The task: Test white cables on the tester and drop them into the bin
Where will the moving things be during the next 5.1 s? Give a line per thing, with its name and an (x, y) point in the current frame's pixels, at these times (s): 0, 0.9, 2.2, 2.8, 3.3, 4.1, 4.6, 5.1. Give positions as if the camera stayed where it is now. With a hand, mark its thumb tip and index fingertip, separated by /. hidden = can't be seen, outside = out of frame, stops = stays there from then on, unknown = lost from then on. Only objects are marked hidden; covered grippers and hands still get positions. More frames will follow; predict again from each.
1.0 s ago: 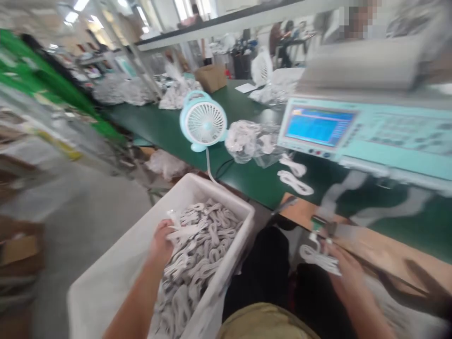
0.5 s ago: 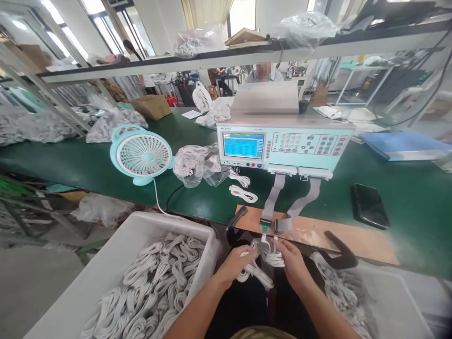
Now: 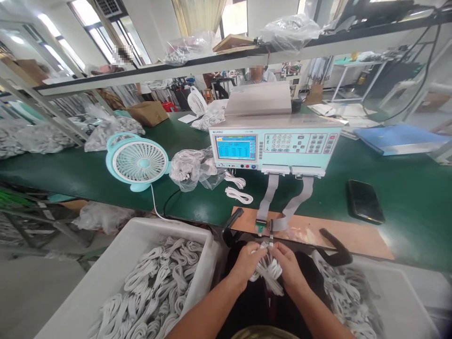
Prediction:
coiled white cable: (273, 284) (292, 280) (271, 261) (272, 260) (270, 258) (268, 251) hidden hidden
coiled white cable: (255, 274) (263, 293) (254, 281) (244, 273) (253, 272) (260, 284) (265, 293) (274, 285)
left hand: (268, 247)/(266, 256) (272, 278)/(269, 275) (263, 244)/(264, 255) (260, 242)/(259, 254) (261, 237)/(264, 249) (264, 232)/(258, 247) (267, 256)/(271, 259) (275, 268)/(274, 271)
right hand: (268, 246)/(271, 254) (288, 288)/(292, 279) (270, 243)/(269, 250) (269, 238)/(269, 245) stops

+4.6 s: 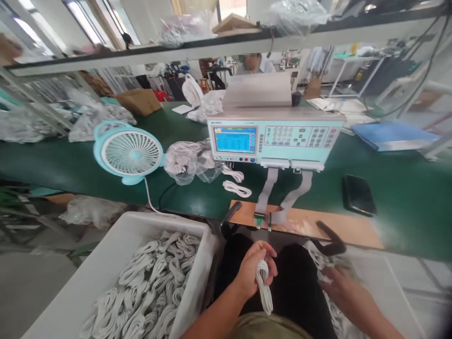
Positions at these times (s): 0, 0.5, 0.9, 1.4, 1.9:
coiled white cable: (263, 283) (272, 276) (267, 281) (271, 259) (267, 251)
left hand: (265, 248)/(269, 251) (273, 260)/(272, 262) (271, 262)/(272, 269) (265, 243)/(268, 247) (260, 234)/(260, 244)

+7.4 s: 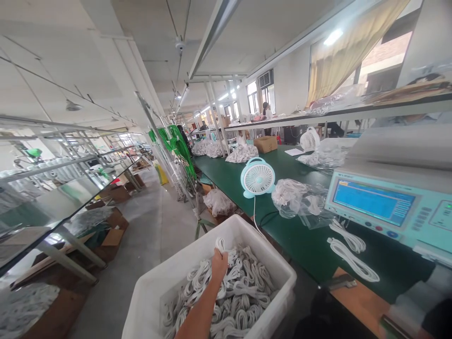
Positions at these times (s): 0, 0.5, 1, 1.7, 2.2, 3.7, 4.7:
coiled white cable: (220, 247) (272, 275) (362, 322) outside hidden outside outside

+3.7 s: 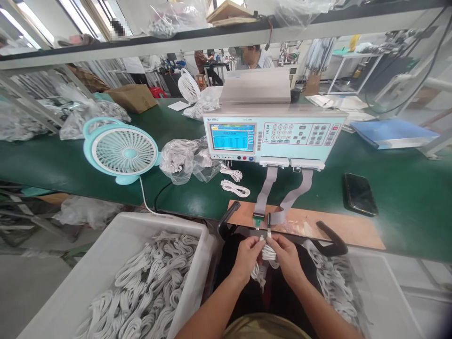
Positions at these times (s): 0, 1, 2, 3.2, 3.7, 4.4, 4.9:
coiled white cable: (269, 253) (269, 250) (271, 262) hidden hidden hidden hidden
coiled white cable: (258, 274) (255, 262) hidden (278, 278) (266, 253) stops
left hand: (266, 239)/(265, 248) (259, 232)/(260, 243) unknown
right hand: (268, 239)/(267, 244) (268, 234)/(263, 233) (272, 244)/(273, 252) (280, 263)/(275, 259) (269, 237)/(264, 242) (267, 233)/(268, 243) (267, 232)/(266, 240)

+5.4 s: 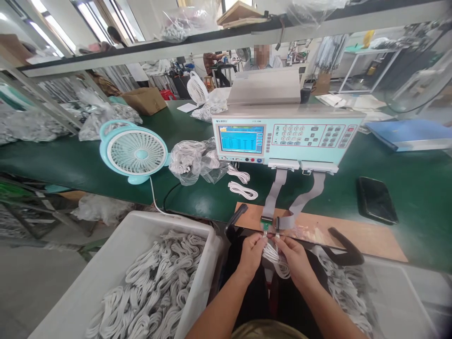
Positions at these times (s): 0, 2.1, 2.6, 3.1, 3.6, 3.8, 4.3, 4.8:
coiled white cable: hidden (195, 282) (270, 269) (282, 306) (289, 302) (293, 303) (284, 283) (280, 265)
coiled white cable: hidden (172, 267) (257, 253) (261, 283) (271, 285) (267, 279) (268, 271) (263, 254)
left hand: (267, 237)/(265, 249) (190, 255)/(190, 250) (270, 238)/(265, 239) (271, 272)/(269, 267) (290, 287)/(285, 284) (283, 275)/(279, 271) (283, 277)/(278, 274) (277, 253)/(272, 256)
right hand: (276, 238)/(278, 248) (273, 239)/(272, 239) (277, 238)/(274, 245) (334, 283)/(338, 286) (286, 278)/(285, 283) (289, 269)/(289, 280) (284, 260)/(282, 266) (280, 243)/(278, 252)

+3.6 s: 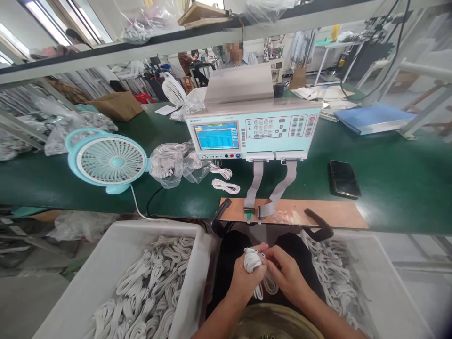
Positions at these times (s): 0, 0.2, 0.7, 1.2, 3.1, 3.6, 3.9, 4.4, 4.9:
coiled white cable: (269, 280) (273, 280) (265, 264) (262, 249) (256, 241) (256, 244) (276, 263) hidden hidden
coiled white cable: (253, 267) (250, 263) (251, 256) (246, 242) hidden hidden (252, 251) (268, 273) (262, 253)
left hand: (269, 266)/(266, 264) (263, 257)/(261, 255) (264, 259)/(261, 258) (258, 239)/(255, 242) unknown
right hand: (267, 260)/(267, 264) (270, 251)/(270, 261) (265, 244)/(264, 249) (260, 230)/(261, 238) (256, 227)/(255, 229) (255, 227)/(256, 230) (274, 244)/(279, 253) (272, 258)/(270, 268) (264, 238)/(267, 246)

